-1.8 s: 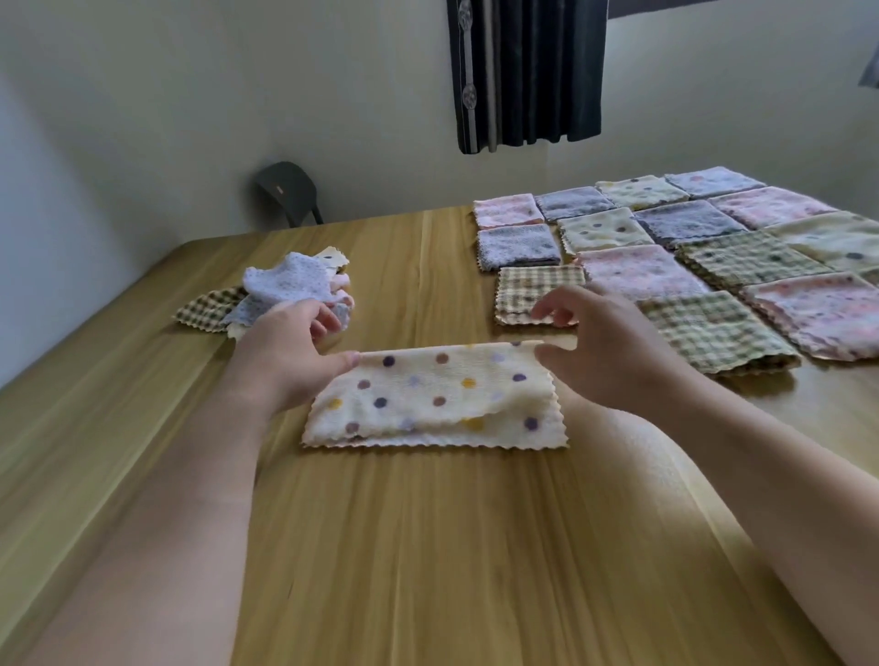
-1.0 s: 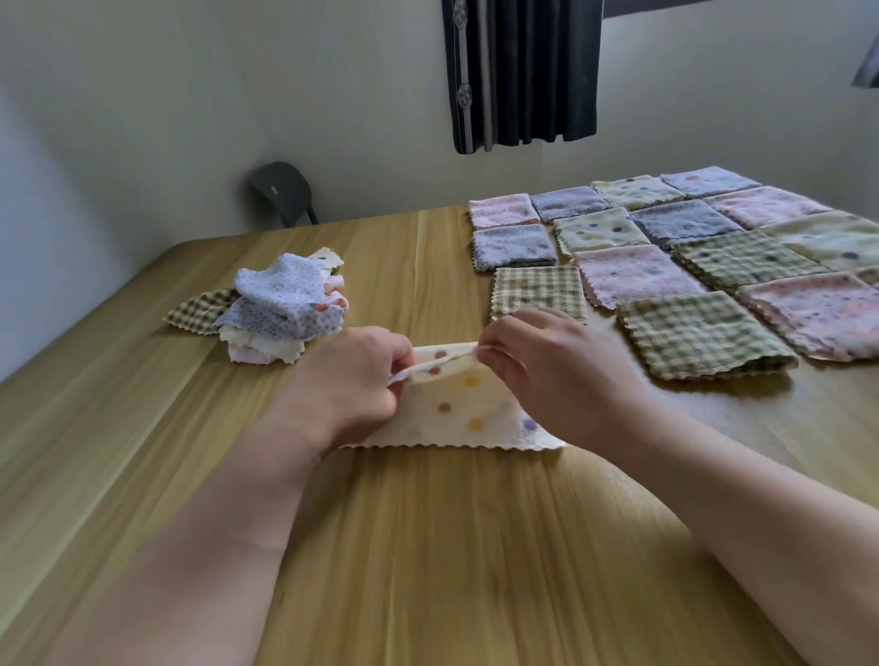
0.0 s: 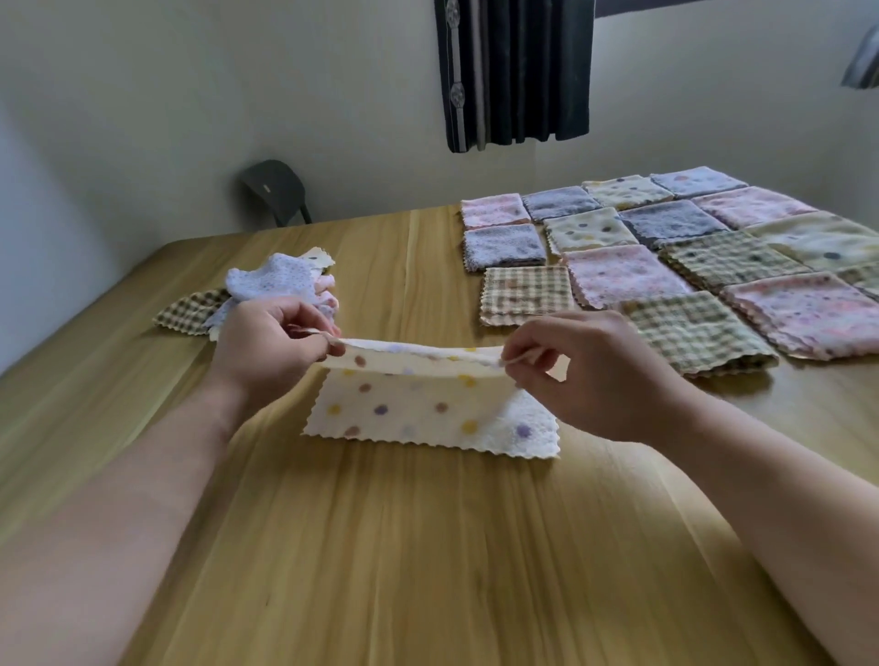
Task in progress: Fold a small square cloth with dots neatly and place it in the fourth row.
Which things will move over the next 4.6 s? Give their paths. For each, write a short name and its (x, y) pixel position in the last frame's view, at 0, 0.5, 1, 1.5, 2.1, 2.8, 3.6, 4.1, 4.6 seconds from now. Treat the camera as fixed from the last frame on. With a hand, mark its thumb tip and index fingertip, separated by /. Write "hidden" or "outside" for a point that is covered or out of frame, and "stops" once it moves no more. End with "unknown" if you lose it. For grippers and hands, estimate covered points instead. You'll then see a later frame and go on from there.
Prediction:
cream polka-dot cloth: (433, 395) (423, 399) (414, 375) (404, 360) (405, 363) (412, 361) (403, 349) (399, 402) (398, 403)
left hand: (329, 344)/(332, 340) (353, 443)/(340, 421) (380, 433)/(349, 405) (335, 359)/(328, 354) (291, 334)/(290, 327) (290, 337)/(289, 334) (281, 331)/(286, 326) (294, 424)/(301, 429) (288, 433)/(279, 441)
right hand: (511, 363)/(508, 358) (484, 457)/(492, 429) (486, 369)/(495, 376) (472, 382)/(474, 325) (497, 318)/(498, 330) (513, 294)/(524, 317) (512, 296)/(510, 291) (488, 427)/(482, 419) (492, 420)/(496, 424)

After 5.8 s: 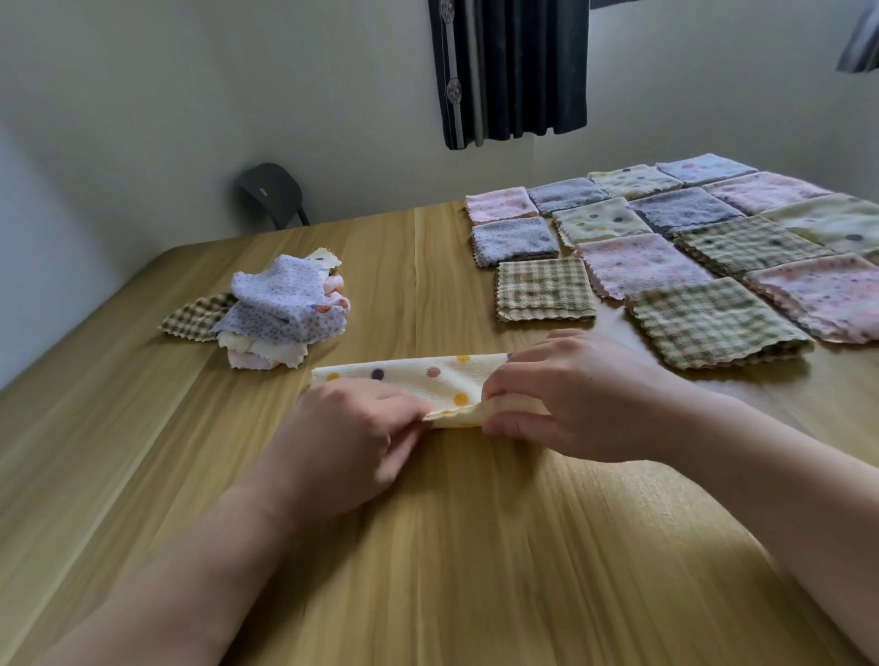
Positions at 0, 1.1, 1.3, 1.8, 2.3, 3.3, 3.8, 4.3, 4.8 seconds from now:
cream polka-dot cloth: (437, 387) (436, 407) (441, 412) (440, 415) (432, 416) (426, 421) (414, 413) (413, 416) (434, 438)
left hand: (422, 425)/(429, 420) (431, 398)/(421, 344) (431, 415)/(416, 357) (417, 380)/(399, 335) (387, 403)/(362, 362) (322, 358)/(300, 348) (294, 348)/(307, 351) (300, 337)/(316, 337) (426, 353)/(429, 336)
right hand: (479, 410)/(485, 405) (457, 396)/(452, 346) (467, 411)/(468, 359) (482, 382)/(470, 330) (493, 399)/(497, 352) (531, 348)/(516, 356) (534, 404)/(505, 372) (545, 392)/(486, 369) (448, 381)/(449, 362)

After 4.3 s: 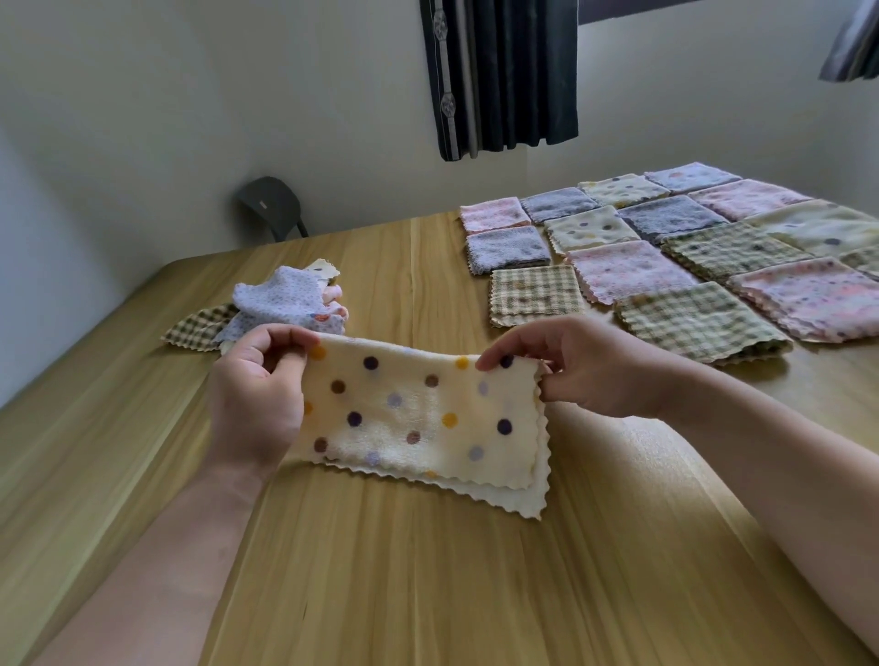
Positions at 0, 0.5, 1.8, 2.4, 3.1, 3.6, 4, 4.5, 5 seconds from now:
cream polka-dot cloth: (409, 417) (428, 437) (459, 359) (422, 402) (459, 385) (442, 389) (451, 402) (466, 425) (548, 370)
left hand: (300, 344)/(316, 343) (418, 354)/(422, 339) (450, 397)/(445, 386) (356, 325)/(348, 320) (394, 350)/(405, 341) (388, 329)/(402, 346) (411, 350)/(402, 354) (455, 410)/(469, 390) (540, 340)/(558, 337)
right hand: (535, 393)/(478, 371) (441, 382)/(442, 364) (472, 370)/(469, 351) (459, 354)/(501, 368) (480, 311)/(482, 316) (485, 302)/(498, 352) (488, 315)/(500, 351) (473, 408)/(479, 417) (588, 355)/(567, 354)

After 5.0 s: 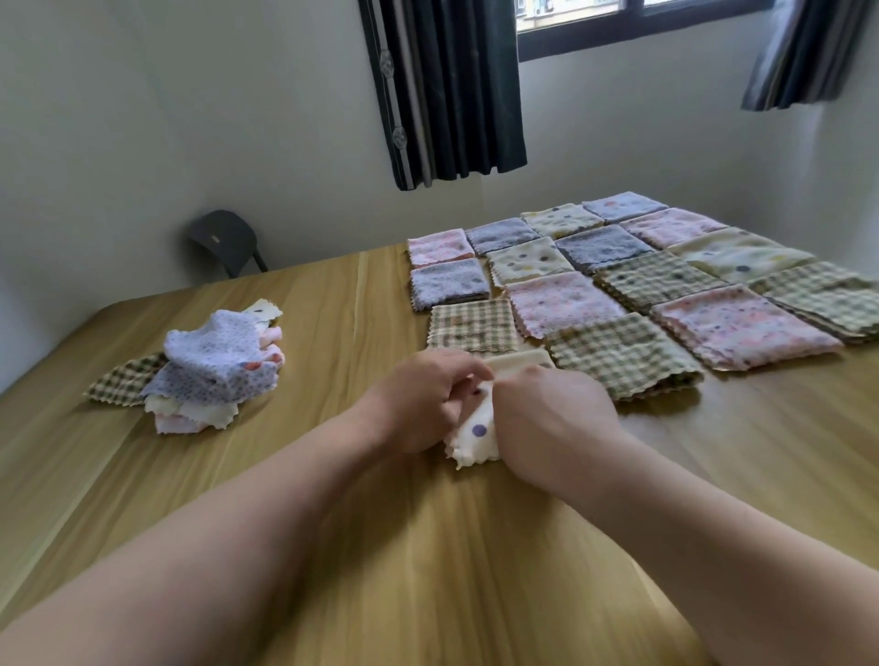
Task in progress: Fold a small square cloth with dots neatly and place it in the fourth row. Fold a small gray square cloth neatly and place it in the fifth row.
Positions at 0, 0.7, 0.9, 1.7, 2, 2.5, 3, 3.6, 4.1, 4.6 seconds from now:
cream polka-dot cloth: (483, 409) (488, 376) (489, 377) (494, 398) stops
gray speckled cloth: (214, 357) (214, 357) (214, 357) (214, 357) (214, 357) (214, 357) (210, 362) (170, 337) (215, 333) (232, 336)
left hand: (470, 382)/(490, 377) (475, 320)/(491, 304) (474, 320)/(483, 313) (193, 422)/(194, 407) (149, 421)/(153, 409) (136, 425)/(143, 409) (175, 418)/(171, 413) (192, 385)/(128, 356) (180, 380)/(182, 400) (120, 330)/(149, 339)
right hand: (509, 399)/(493, 396) (503, 412)/(495, 387) (503, 414)/(495, 385) (385, 448)/(383, 451) (253, 415)/(260, 425) (246, 346)/(234, 348) (265, 383)/(245, 341) (147, 268)/(151, 278) (187, 248)/(231, 280) (229, 235)/(275, 281)

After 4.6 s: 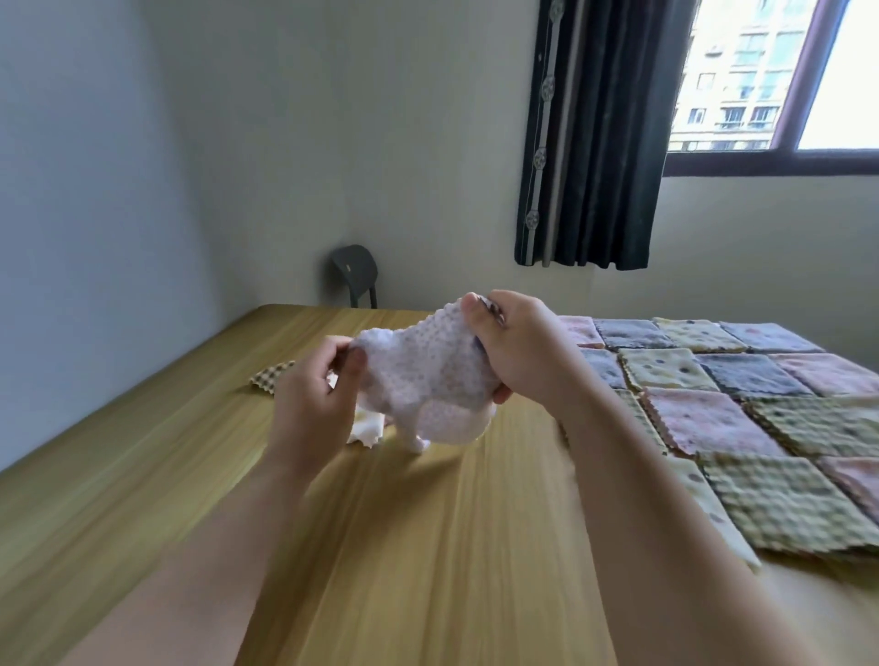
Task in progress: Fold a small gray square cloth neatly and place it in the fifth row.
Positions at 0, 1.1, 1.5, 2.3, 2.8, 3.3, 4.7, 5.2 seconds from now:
gray speckled cloth: (423, 371) (466, 457) (454, 528) (458, 458) (472, 488) (472, 486) (468, 458) (463, 460)
left hand: (360, 345)/(366, 356) (425, 391)/(438, 388) (380, 415)/(389, 416) (388, 383)/(385, 377) (404, 458)/(416, 449) (402, 509)/(406, 508) (411, 466)/(421, 460) (392, 467)/(414, 454)
right hand: (473, 293)/(495, 339) (515, 371)/(525, 388) (514, 406)/(514, 412) (537, 394)/(527, 396) (573, 461)/(546, 460) (577, 498)/(563, 514) (537, 476)/(530, 441) (544, 458)/(546, 465)

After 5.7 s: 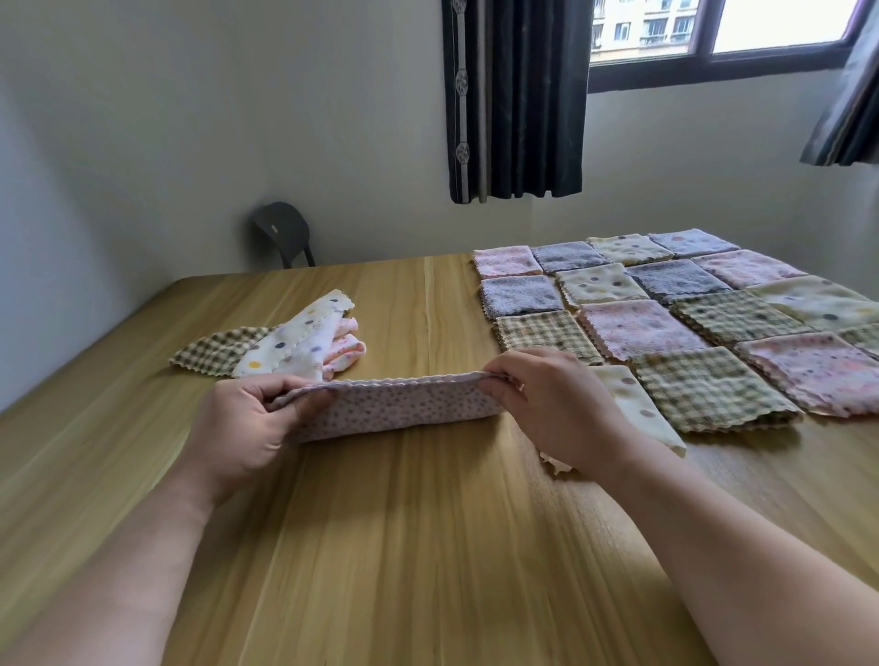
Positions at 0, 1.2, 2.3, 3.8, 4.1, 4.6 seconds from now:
gray speckled cloth: (396, 406) (383, 458) (384, 461) (367, 473) (361, 482) (352, 463)
left hand: (325, 392)/(331, 383) (335, 475)/(320, 476) (309, 420)/(300, 424) (264, 388)/(288, 389) (262, 373)/(295, 375) (307, 378)/(316, 377)
right hand: (485, 375)/(484, 372) (464, 450)/(497, 455) (463, 411)/(456, 368) (442, 455)/(412, 462) (468, 460)/(383, 457) (389, 447)/(400, 438)

